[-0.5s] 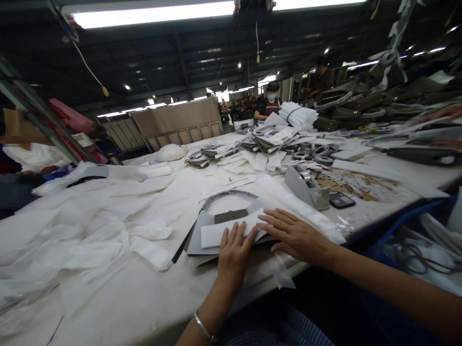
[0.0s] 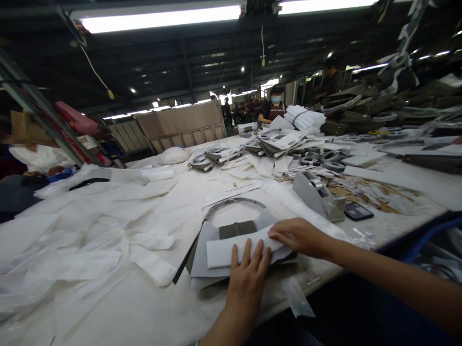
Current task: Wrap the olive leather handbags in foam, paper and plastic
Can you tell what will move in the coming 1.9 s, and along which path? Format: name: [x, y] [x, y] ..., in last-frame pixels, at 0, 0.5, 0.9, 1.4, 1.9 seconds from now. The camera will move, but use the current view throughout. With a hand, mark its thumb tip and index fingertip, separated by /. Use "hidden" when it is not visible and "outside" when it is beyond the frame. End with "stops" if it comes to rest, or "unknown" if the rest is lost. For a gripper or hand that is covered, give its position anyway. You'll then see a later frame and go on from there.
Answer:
narrow translucent wrapping strip: [295, 294] [295, 294] [256, 210] [258, 207] [279, 244]
left hand: [265, 267]/[270, 249] [266, 266]/[269, 248] [266, 266]/[268, 248] [263, 266]/[268, 247] [254, 266]/[268, 244]

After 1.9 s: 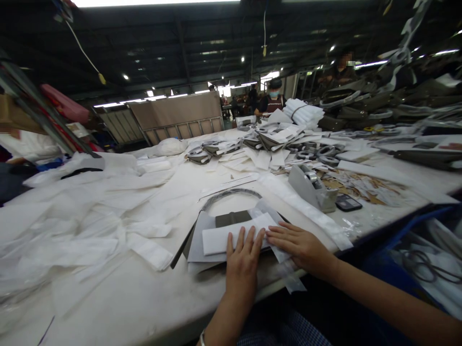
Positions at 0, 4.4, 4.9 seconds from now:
narrow translucent wrapping strip: [273, 231] [279, 249] [279, 248]
right hand: [287, 244]/[265, 240] [353, 270]/[337, 240] outside

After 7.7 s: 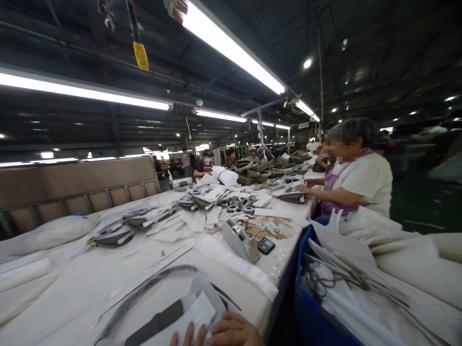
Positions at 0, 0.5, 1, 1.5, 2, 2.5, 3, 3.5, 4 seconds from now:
narrow translucent wrapping strip: [209, 302] [205, 308] [209, 315] [203, 317] [211, 328] outside outside [204, 326] [201, 322]
right hand: outside outside outside [186, 309]/[180, 307] [228, 336]/[214, 322] outside outside [206, 314]/[200, 324] [198, 321]/[199, 321]

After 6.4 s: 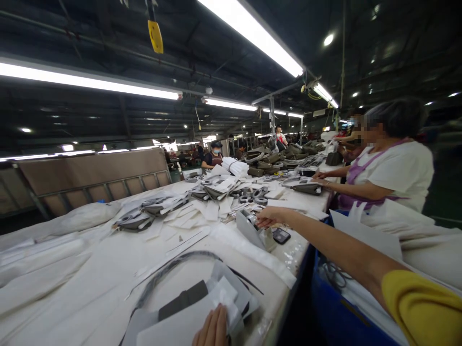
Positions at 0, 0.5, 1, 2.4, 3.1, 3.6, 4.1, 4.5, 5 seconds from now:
olive handbag with paper and foam padding: hidden hidden [188, 315] [188, 317] [184, 322] stops
narrow translucent wrapping strip: hidden hidden [225, 297] [227, 297] [226, 297] [226, 298] [222, 306] [221, 300] [221, 305]
piece of clear tape: hidden hidden hidden [268, 233] [273, 242] [267, 273] [220, 298] [221, 296] [217, 303]
right hand: [253, 218]/[254, 222] [255, 215]/[256, 217] [254, 209]/[255, 208] [268, 233]/[271, 232] [271, 242]/[276, 245] [271, 278]/[267, 278] [225, 300]/[228, 296] [229, 304]/[230, 298] [224, 304]/[225, 301]

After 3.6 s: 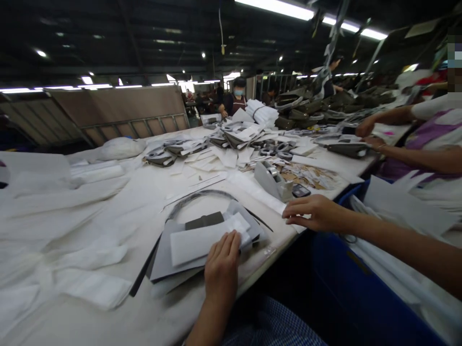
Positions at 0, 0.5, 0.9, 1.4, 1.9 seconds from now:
piece of clear tape: [284, 217] [235, 226] [237, 225] [232, 229] [235, 230]
right hand: [288, 222]/[283, 221] [240, 228]/[242, 226] [243, 232]/[244, 228] [237, 230]/[238, 229] [236, 232]/[235, 225]

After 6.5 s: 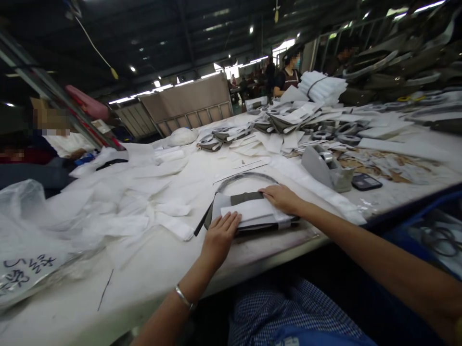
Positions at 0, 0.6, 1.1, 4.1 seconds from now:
right hand: [265, 195]/[258, 192] [270, 237]/[274, 236] [268, 242]/[268, 229] [307, 179]/[302, 180]

